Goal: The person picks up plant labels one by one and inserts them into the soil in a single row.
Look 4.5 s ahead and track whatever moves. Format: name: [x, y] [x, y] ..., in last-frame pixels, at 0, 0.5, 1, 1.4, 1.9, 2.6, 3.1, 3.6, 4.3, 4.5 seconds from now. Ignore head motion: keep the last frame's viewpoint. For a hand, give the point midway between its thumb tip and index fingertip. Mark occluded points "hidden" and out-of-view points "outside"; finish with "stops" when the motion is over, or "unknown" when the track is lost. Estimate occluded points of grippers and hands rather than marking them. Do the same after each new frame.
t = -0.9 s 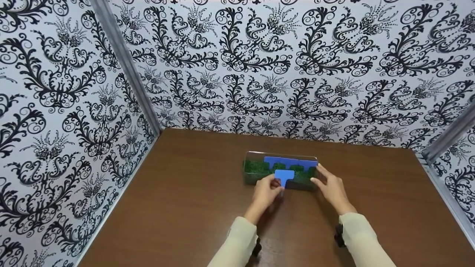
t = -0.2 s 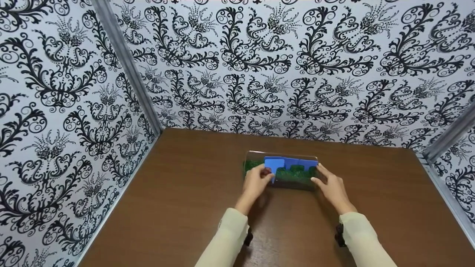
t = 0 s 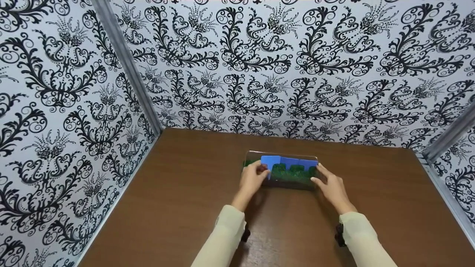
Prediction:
blue T-shaped plant label: [270, 162] [262, 153] [256, 153] [253, 153] [252, 153] [256, 155] stops
left hand: [271, 171] [263, 163] [257, 162] stops

